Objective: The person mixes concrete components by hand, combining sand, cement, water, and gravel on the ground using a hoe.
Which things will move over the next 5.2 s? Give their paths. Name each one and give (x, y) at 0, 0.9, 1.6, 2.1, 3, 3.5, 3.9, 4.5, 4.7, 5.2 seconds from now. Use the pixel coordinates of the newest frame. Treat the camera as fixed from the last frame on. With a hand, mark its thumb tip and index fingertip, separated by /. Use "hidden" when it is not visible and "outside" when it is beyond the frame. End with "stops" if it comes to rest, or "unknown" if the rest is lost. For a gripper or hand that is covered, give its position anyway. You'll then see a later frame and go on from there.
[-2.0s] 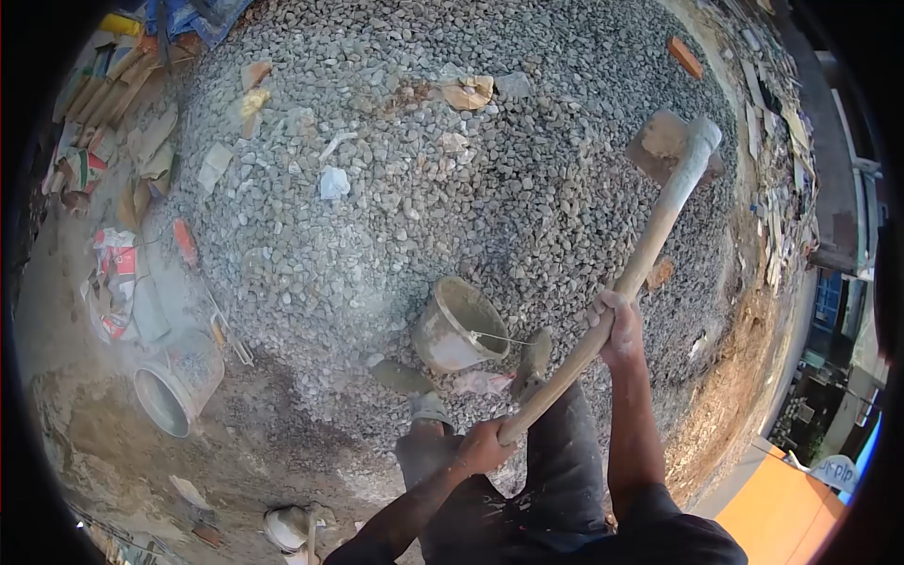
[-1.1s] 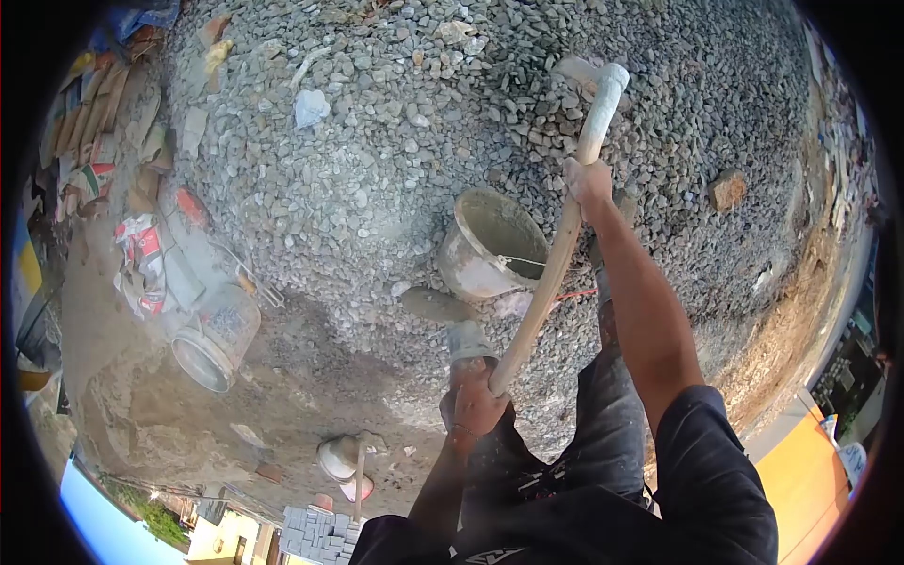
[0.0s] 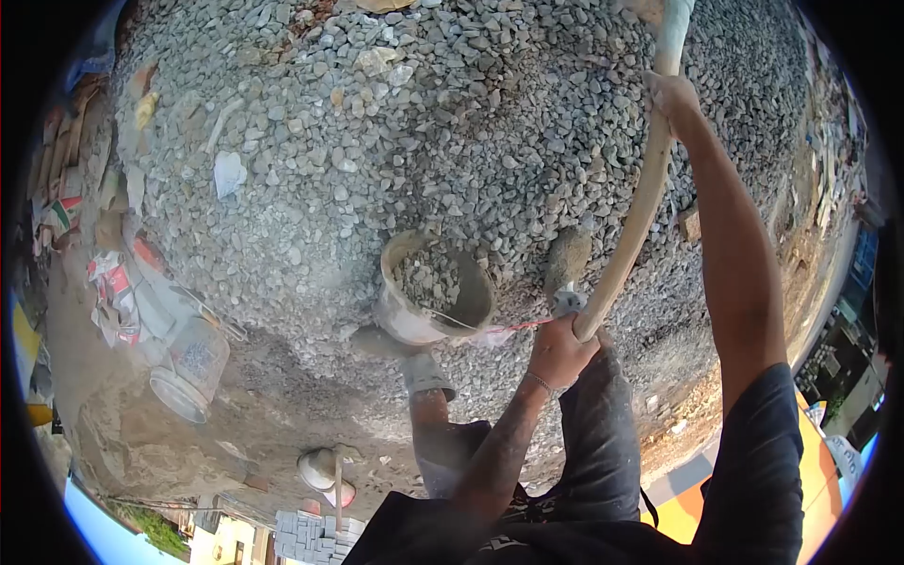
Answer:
hoe with wooden handle and pale metal neck: (658, 141) (491, 358) (558, 209) (458, 390) (569, 221) (569, 221) hidden hidden hidden hidden
mud-stained white bucket with orange marks: (432, 290) (432, 290) (432, 290) (432, 290) (423, 296) (438, 267) (396, 361) (264, 423) (248, 416) (239, 478)
left hand: (601, 339)/(593, 329) (410, 510)/(401, 504) (478, 388)/(471, 375) (413, 528)/(406, 521) (405, 504)/(403, 503) (488, 497)/(491, 491) (550, 513)/(552, 511) (355, 549)/(358, 544) (331, 538)/(336, 533) (256, 494)/(266, 490)
right hand: (639, 75)/(647, 91) (473, 368)/(478, 361) (554, 140)/(553, 155) (447, 381)/(453, 375) (489, 322)/(502, 286) (500, 272)/(512, 270) (360, 371)/(379, 360) (227, 454)/(236, 458) (215, 444)/(224, 443) (230, 507)/(230, 506)

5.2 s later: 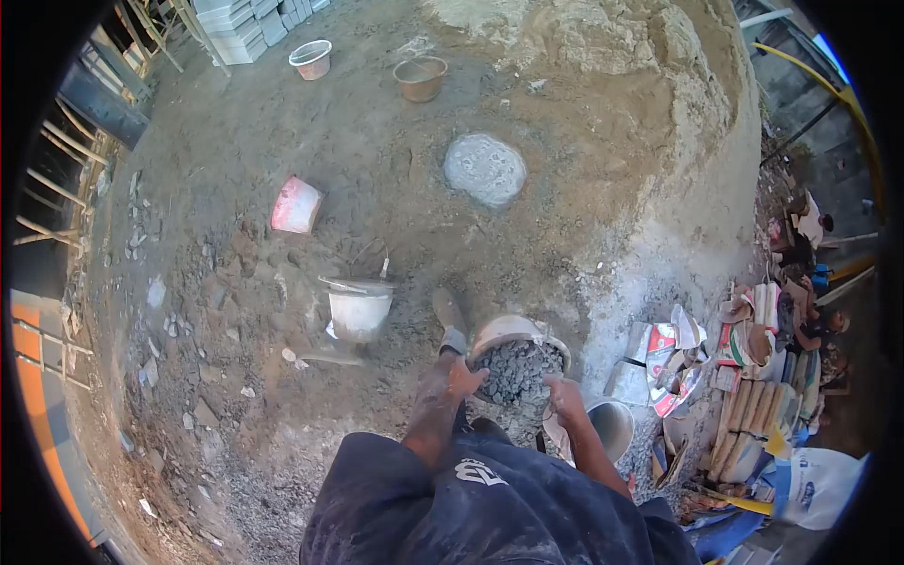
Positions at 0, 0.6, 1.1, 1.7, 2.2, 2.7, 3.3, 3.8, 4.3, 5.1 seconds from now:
mud-stained white bucket with orange marks: (517, 366) (459, 229) (472, 220) (485, 219) (445, 176) (480, 136) (523, 176) (454, 166) (489, 134) (489, 193)
left hand: (482, 370)/(460, 357) (476, 255)/(471, 268) (477, 232)/(477, 243) (463, 262)/(473, 254) (427, 200)/(438, 193) (449, 156)/(459, 149) (489, 196)/(501, 192) (424, 183)/(428, 182) (457, 144)/(452, 158) (471, 221)/(450, 237)
right hand: (545, 380)/(546, 397) (476, 223)/(487, 225) (498, 244)/(495, 237) (499, 195)/(502, 192) (466, 142)/(467, 141) (500, 109)/(501, 108) (535, 149)/(545, 148) (474, 142)/(479, 143) (510, 106)/(512, 109) (518, 162)/(517, 167)

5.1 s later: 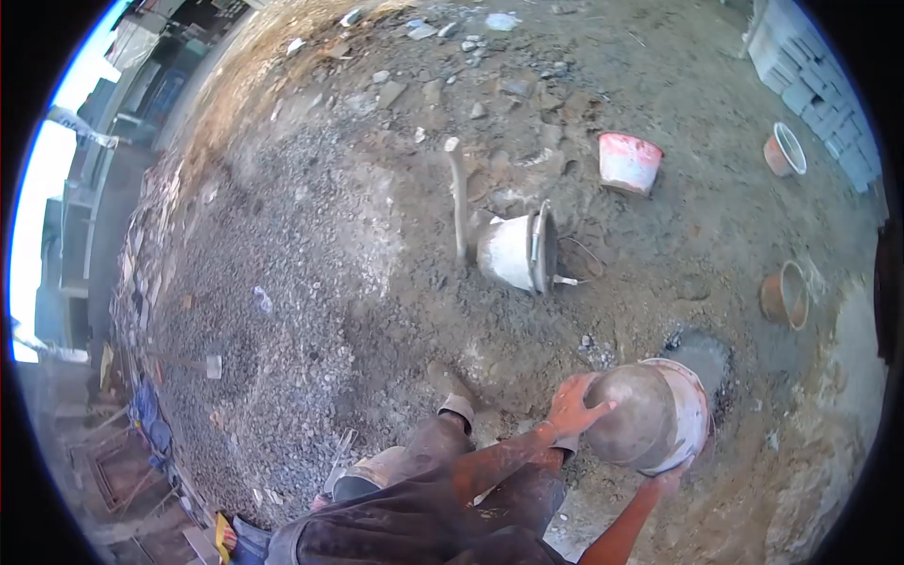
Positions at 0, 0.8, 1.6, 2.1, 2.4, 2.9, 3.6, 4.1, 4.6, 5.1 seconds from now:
hoe with wooden handle and pale metal neck: (195, 364) (195, 364) (195, 364) (197, 331) (204, 326) (185, 317) (210, 321) (198, 327) (207, 332) (212, 332)
mud-stained white bucket with orange marks: (650, 417) (277, 333) (271, 345) (269, 337) (256, 338) stops
left hand: (609, 407)/(593, 375) (246, 356)/(256, 359) (227, 325)/(234, 327) (230, 340)/(236, 344) (217, 345)/(225, 346) (186, 321)/(191, 322) (197, 329)/(203, 332) (201, 327)/(205, 329) (196, 334)/(201, 334) (195, 322)/(201, 326)
right hand: (683, 452)/(680, 445) (259, 332)/(255, 318) (145, 290)/(153, 285) (183, 356)/(185, 353) (190, 333)/(191, 332) (177, 331)/(175, 324) (211, 326)/(211, 322) (185, 343)/(185, 339) (197, 353)/(199, 347) (209, 338)/(212, 335)

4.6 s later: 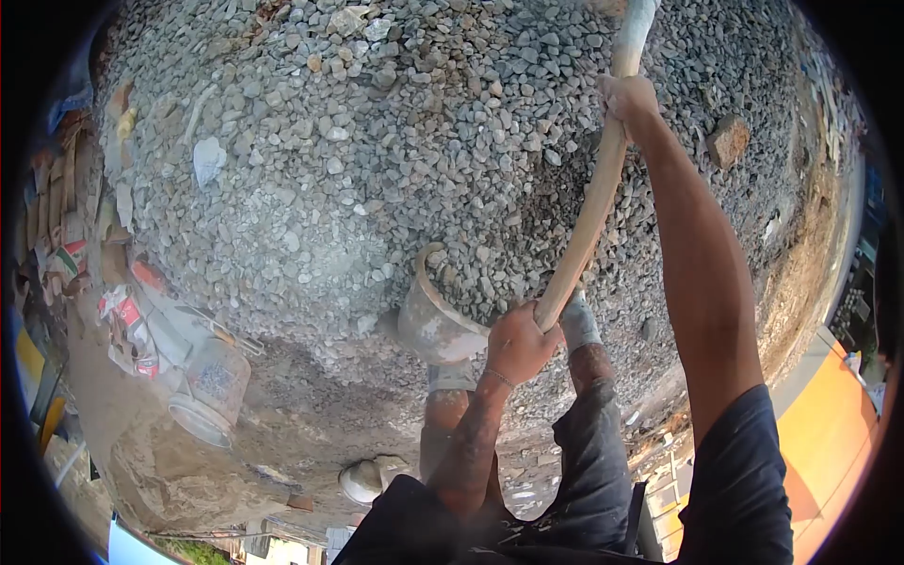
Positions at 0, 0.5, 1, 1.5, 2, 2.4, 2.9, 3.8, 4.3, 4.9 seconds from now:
hoe with wooden handle and pale metal neck: (613, 141) (512, 346) (550, 130) (522, 363) (617, 191) (602, 28) (602, 28) (602, 28) hidden hidden
mud-stained white bucket with orange marks: (455, 304) (455, 304) (455, 304) (455, 304) (455, 304) (455, 304) (458, 302) (432, 388) hidden hidden
left hand: (559, 328)/(547, 320) (453, 517)/(439, 511) (501, 331)/(492, 323) (469, 526)/(458, 522) (581, 487)/(571, 454) (427, 497)/(423, 500) (583, 501)/(580, 498) (552, 485)/(559, 481) outside outside
right hand: (591, 84)/(605, 93) (498, 350)/(505, 343) (520, 78)/(537, 89) (502, 368)/(507, 367) (597, 210)/(589, 211) (680, 80)/(630, 74) (529, 321)/(537, 303) (478, 400)/(487, 394) (320, 441)/(323, 417) (268, 471)/(260, 457)

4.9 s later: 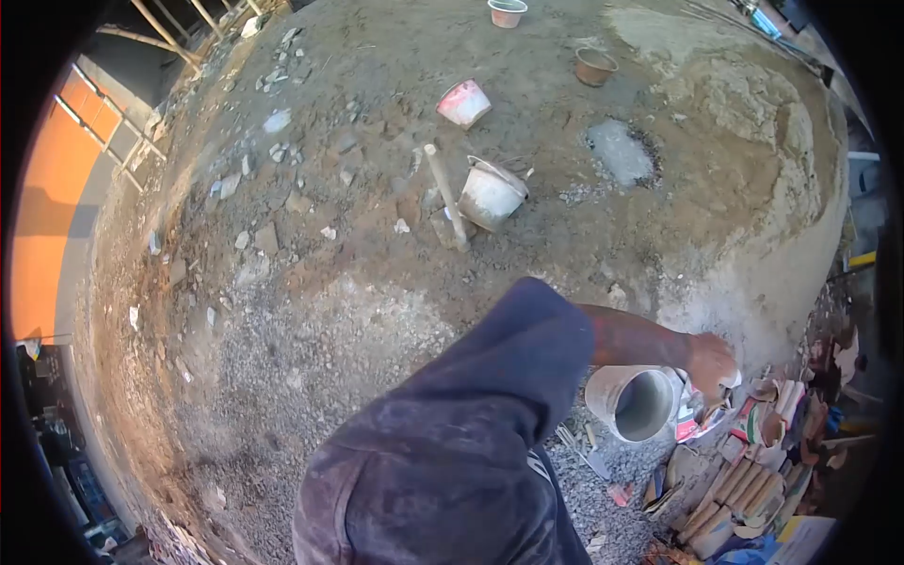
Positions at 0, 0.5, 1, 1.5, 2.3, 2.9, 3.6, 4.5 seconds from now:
mud-stained white bucket with orange marks: hidden (595, 340) (633, 179) (617, 167) (603, 154) (577, 148) (615, 166) (656, 184)
left hand: (707, 395)/(706, 377) (589, 259)/(574, 244) (628, 178)/(618, 189) (618, 146)/(624, 153) (572, 136)/(588, 144) (553, 122)/(564, 130) (601, 131)/(609, 143) (661, 133)/(646, 131)
right hand: (557, 462)/(562, 458) (608, 364)/(616, 360) (667, 177)/(675, 184) (636, 177)/(636, 172) (632, 125)/(634, 126) (610, 116)/(612, 117) (659, 135)/(659, 138) (693, 175)/(684, 178)

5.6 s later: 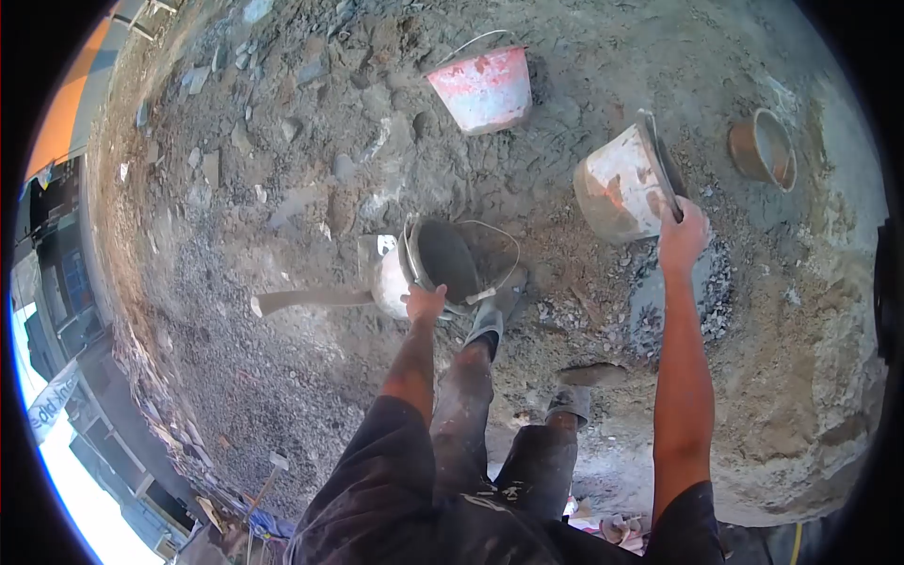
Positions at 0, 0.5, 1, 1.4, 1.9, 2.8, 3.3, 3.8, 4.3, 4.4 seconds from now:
mud-stained white bucket with orange marks: (629, 184) (584, 114) stops
stacked white buckets with dark interior: (427, 268) (425, 247) (428, 132) stops
cement-coated hoe: (325, 298) (325, 298) (332, 310) (374, 327) (637, 357) (712, 295) (695, 290) (676, 301) (686, 315) (699, 334)
left hand: (441, 289)/(414, 290) (402, 243)/(388, 254) (297, 344)/(284, 323) (329, 374)/(315, 375) (577, 474)/(570, 454) (686, 284)/(685, 272) (667, 303)/(664, 287) (645, 331)/(642, 319) (668, 331)/(666, 316) (679, 342)/(678, 327)
right hand: (662, 211)/(676, 205) (592, 373)/(600, 370) (584, 431)/(588, 431) (599, 423)/(599, 422) (653, 367)/(642, 365) (720, 279)/(715, 290) (708, 278)/(701, 287) (694, 297)/(689, 306) (694, 310)/(690, 318) (713, 328)/(707, 335)

